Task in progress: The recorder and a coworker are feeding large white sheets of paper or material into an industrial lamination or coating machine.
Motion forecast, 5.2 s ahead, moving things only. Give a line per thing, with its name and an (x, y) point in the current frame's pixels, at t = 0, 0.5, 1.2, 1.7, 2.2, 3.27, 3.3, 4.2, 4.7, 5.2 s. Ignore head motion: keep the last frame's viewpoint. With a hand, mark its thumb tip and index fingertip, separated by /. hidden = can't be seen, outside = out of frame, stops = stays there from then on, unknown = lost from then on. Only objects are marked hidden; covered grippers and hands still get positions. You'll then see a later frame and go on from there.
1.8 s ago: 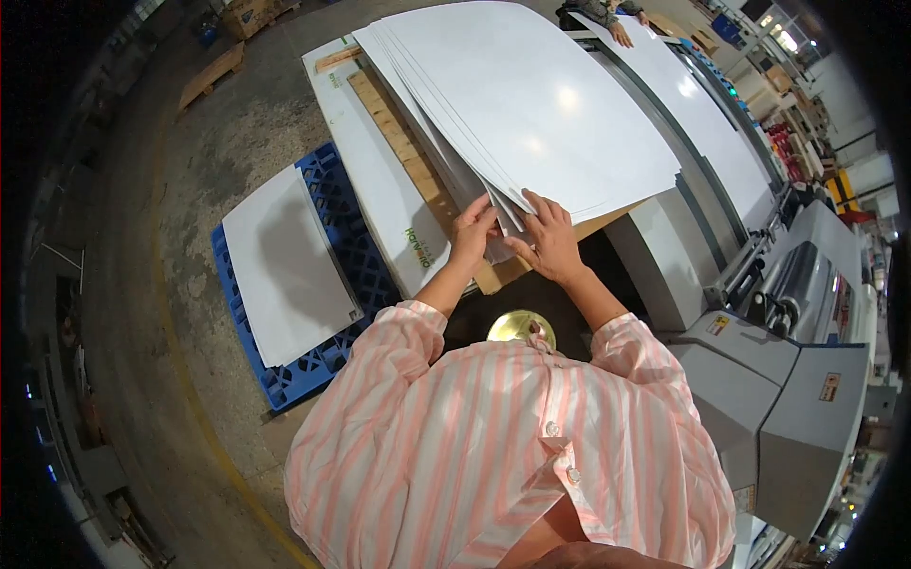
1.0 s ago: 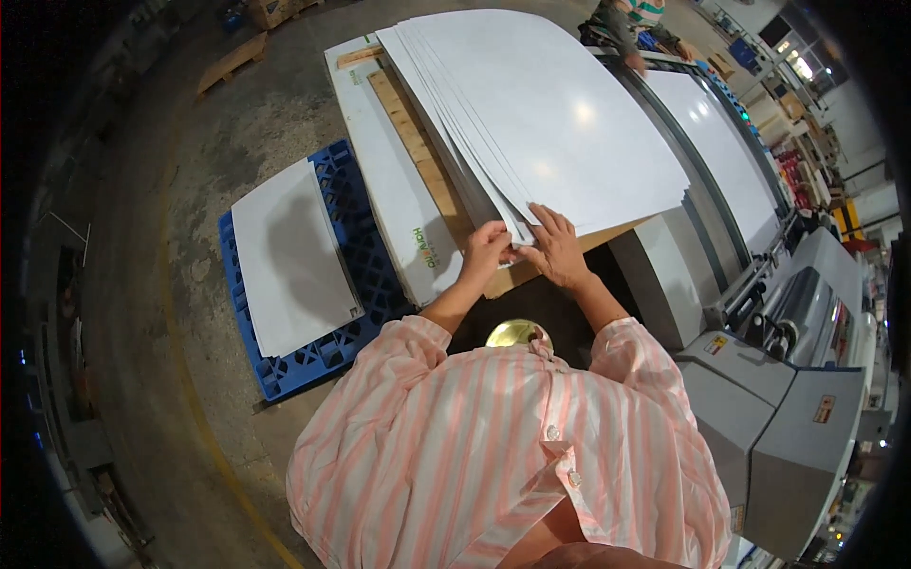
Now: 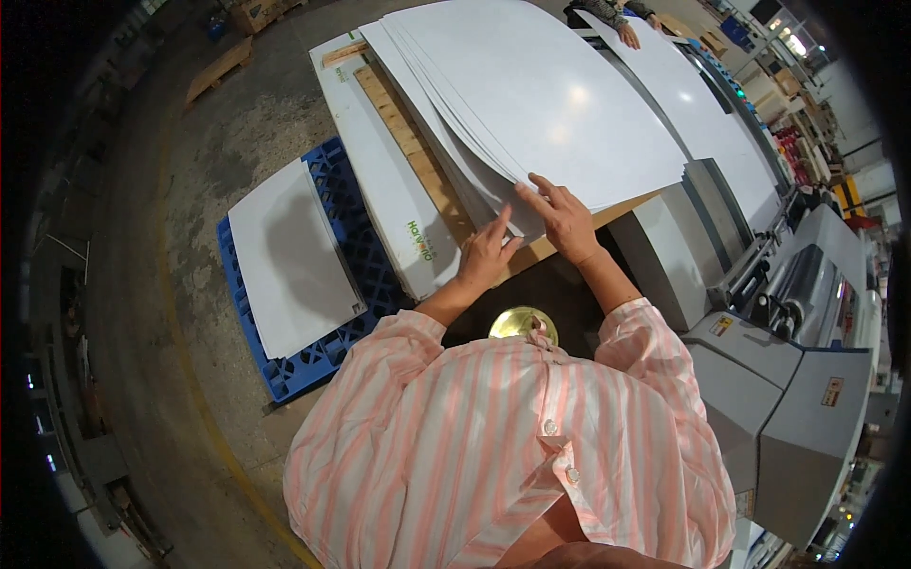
stack of large white sheets: (530, 102) (527, 106) (522, 86) (520, 99) (522, 89) (522, 100) (522, 100) stops
left hand: (518, 244)/(512, 217) (494, 212)/(501, 206) (509, 219)/(513, 224) (515, 228)/(517, 231) (516, 235)/(517, 221) (509, 214)/(494, 202) (510, 214)/(492, 202) (514, 233)/(516, 238) (516, 229)/(520, 216) (513, 226)/(497, 202)
right hand: (546, 213)/(525, 183) (517, 220)/(528, 217) (558, 177)/(556, 178) (534, 218)/(533, 201) (552, 193)/(549, 181) (524, 220)/(529, 218) (524, 219)/(529, 217) (544, 210)/(537, 199) (553, 185)/(550, 197) (544, 224)/(532, 206)

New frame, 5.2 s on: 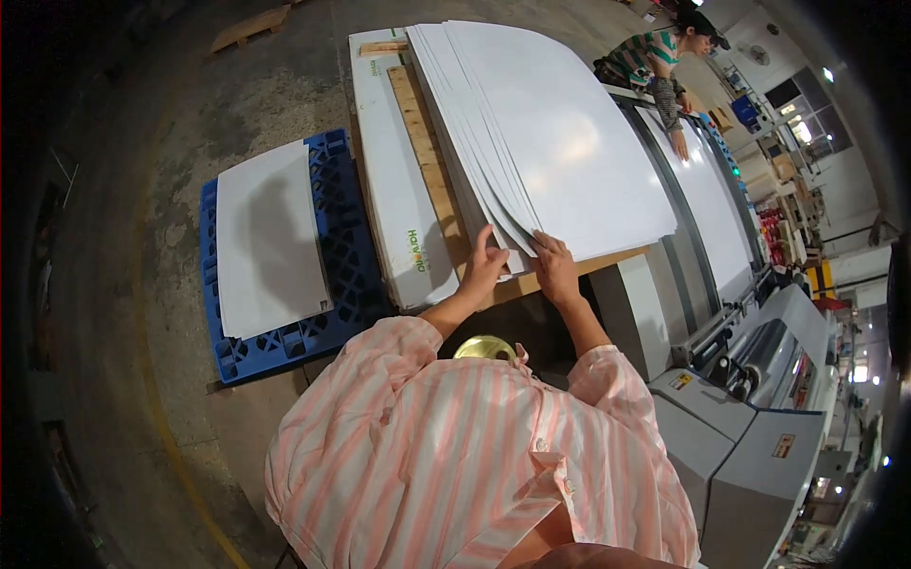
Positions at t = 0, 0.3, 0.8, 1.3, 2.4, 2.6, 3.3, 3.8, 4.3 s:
left hand: (508, 255)/(497, 229) (503, 245)/(500, 232) (508, 243)/(505, 237) (507, 244)/(505, 234) (505, 243)/(498, 233) (506, 244)/(501, 237) (512, 253)/(514, 247) (511, 262)/(511, 244) (504, 247)/(502, 233)
right hand: (538, 259)/(532, 240) (549, 254)/(528, 233) (534, 244)/(538, 234) (535, 254)/(531, 240) (553, 223)/(550, 217) (557, 229)/(554, 221) (538, 247)/(542, 233) (536, 263)/(527, 244) (544, 262)/(527, 246)

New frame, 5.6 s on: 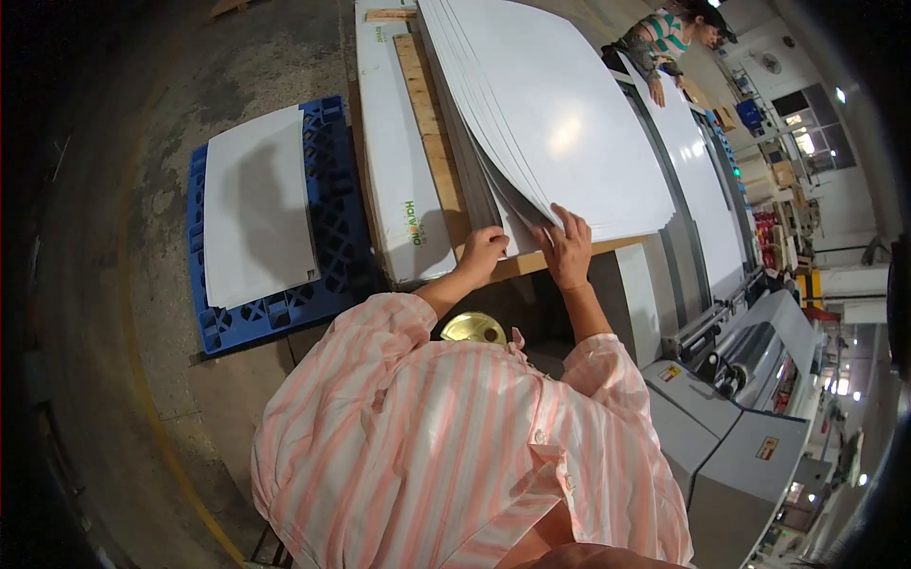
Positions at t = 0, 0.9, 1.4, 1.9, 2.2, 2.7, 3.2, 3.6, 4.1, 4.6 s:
stack of large white sheets: (549, 111) (551, 112) (556, 107) (550, 115) (550, 116) (548, 115) (707, 255) stops
left hand: (508, 237)/(508, 243) (504, 243)/(500, 248) (513, 236)/(521, 234) (507, 233)/(516, 239) (510, 236)/(513, 241) (510, 239)/(506, 244) (502, 243)/(500, 243) (501, 236)/(501, 241) (467, 224)/(471, 210) (476, 206)/(474, 208)
right hand: (542, 230)/(550, 230) (532, 236)/(536, 230) (546, 222)/(547, 220) (535, 247)/(535, 231) (529, 251)/(536, 231) (541, 229)/(546, 219) (537, 292)/(542, 280) (503, 364)/(504, 362) (565, 486)/(562, 484) outside

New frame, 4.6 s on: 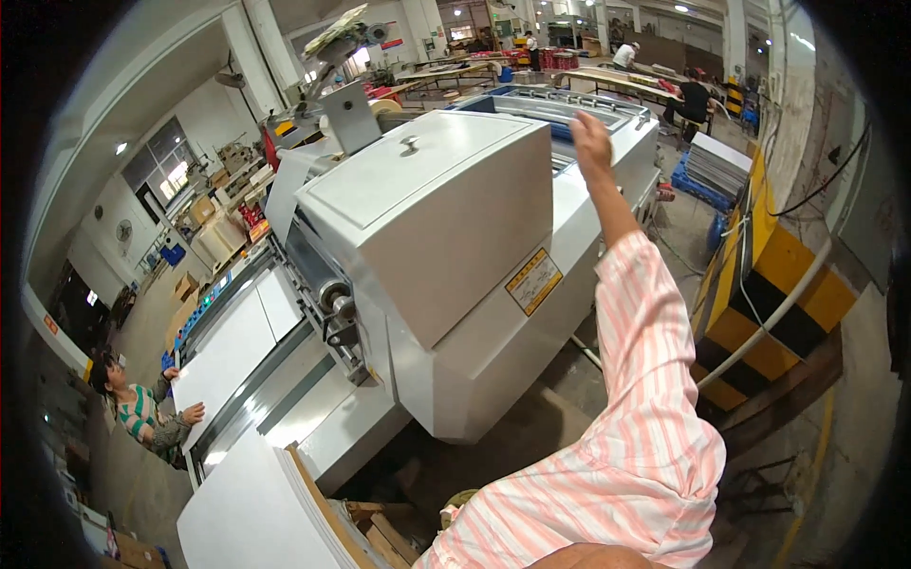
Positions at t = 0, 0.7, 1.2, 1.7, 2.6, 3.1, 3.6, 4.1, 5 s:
right hand: (573, 120)/(578, 113) (531, 120)/(502, 123) (534, 119)/(503, 125) (542, 127)/(515, 127) stops

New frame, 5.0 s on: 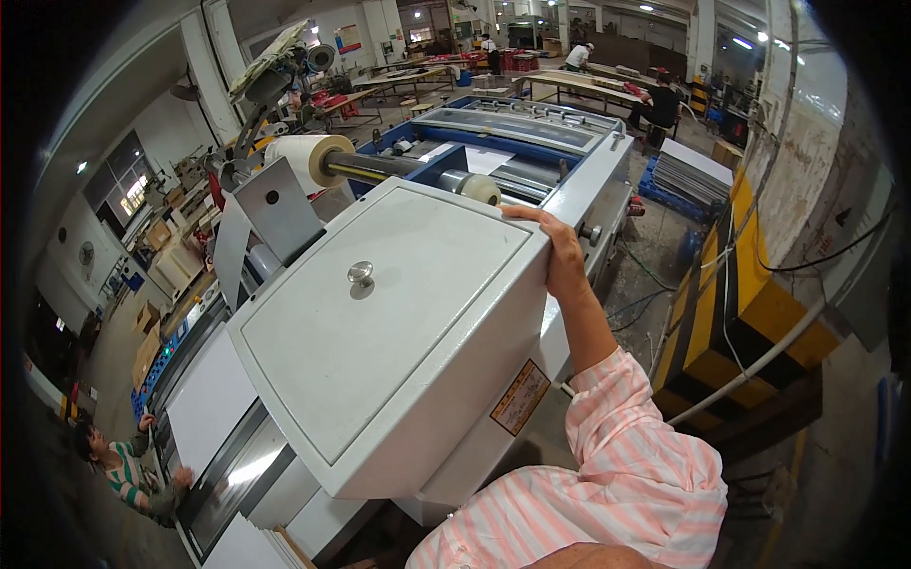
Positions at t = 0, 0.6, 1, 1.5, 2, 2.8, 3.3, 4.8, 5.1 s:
right hand: (552, 217)/(509, 213) (554, 217)/(514, 210) (558, 217)/(517, 211) (548, 215)/(508, 212) (498, 262)/(485, 227) (497, 266)/(483, 237) (497, 269)/(483, 237) (528, 210)/(509, 207) (520, 332)/(523, 296)

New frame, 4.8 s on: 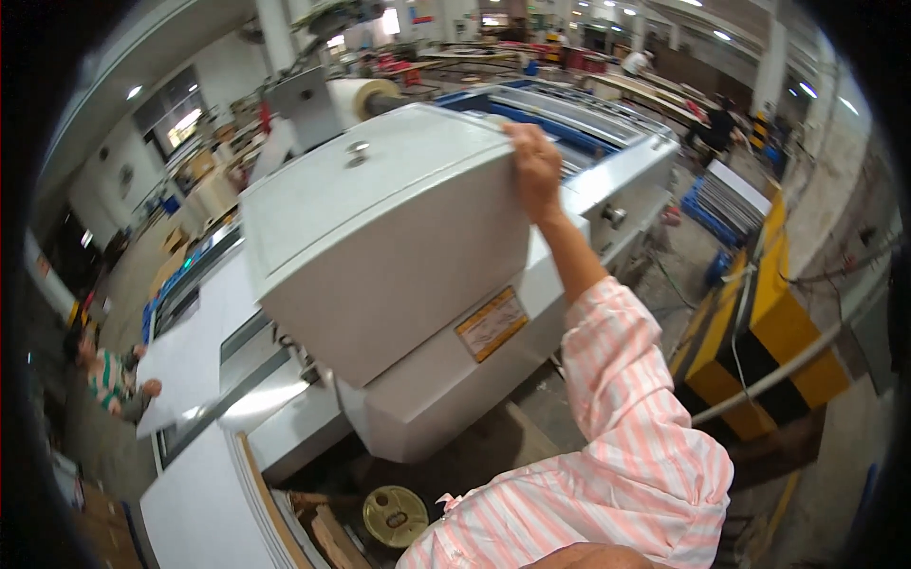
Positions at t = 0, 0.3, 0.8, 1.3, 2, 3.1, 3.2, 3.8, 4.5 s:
stack of large white sheets: (211, 519) (211, 519) (211, 519) (219, 542) (209, 541) (214, 540) (214, 539) (208, 546) (214, 535)
right hand: (518, 132)/(504, 133) (482, 216)/(486, 178) (279, 563)/(275, 561) outside outside outside outside outside outside

